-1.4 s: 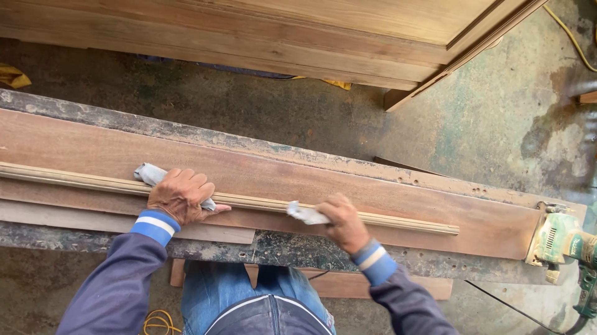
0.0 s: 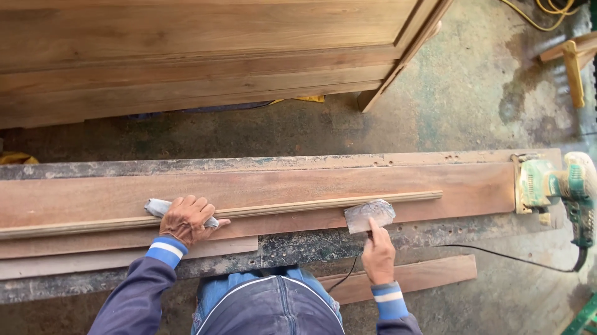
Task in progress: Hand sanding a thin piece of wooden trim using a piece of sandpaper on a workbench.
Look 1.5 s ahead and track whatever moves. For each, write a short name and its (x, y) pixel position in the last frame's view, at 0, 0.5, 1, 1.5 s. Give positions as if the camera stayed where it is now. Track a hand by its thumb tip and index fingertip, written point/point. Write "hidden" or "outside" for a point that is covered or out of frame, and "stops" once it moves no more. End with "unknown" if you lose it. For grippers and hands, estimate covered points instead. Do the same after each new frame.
folded grey sandpaper sheet: (369, 215) (331, 211) (327, 199) (326, 201)
left hand: (228, 221)/(206, 217) (220, 217)/(201, 211) (218, 214)/(199, 210) (216, 214)/(199, 208)
right hand: (370, 238)/(372, 219) (337, 222)/(334, 211) (319, 206)/(320, 197) (318, 201)/(314, 199)

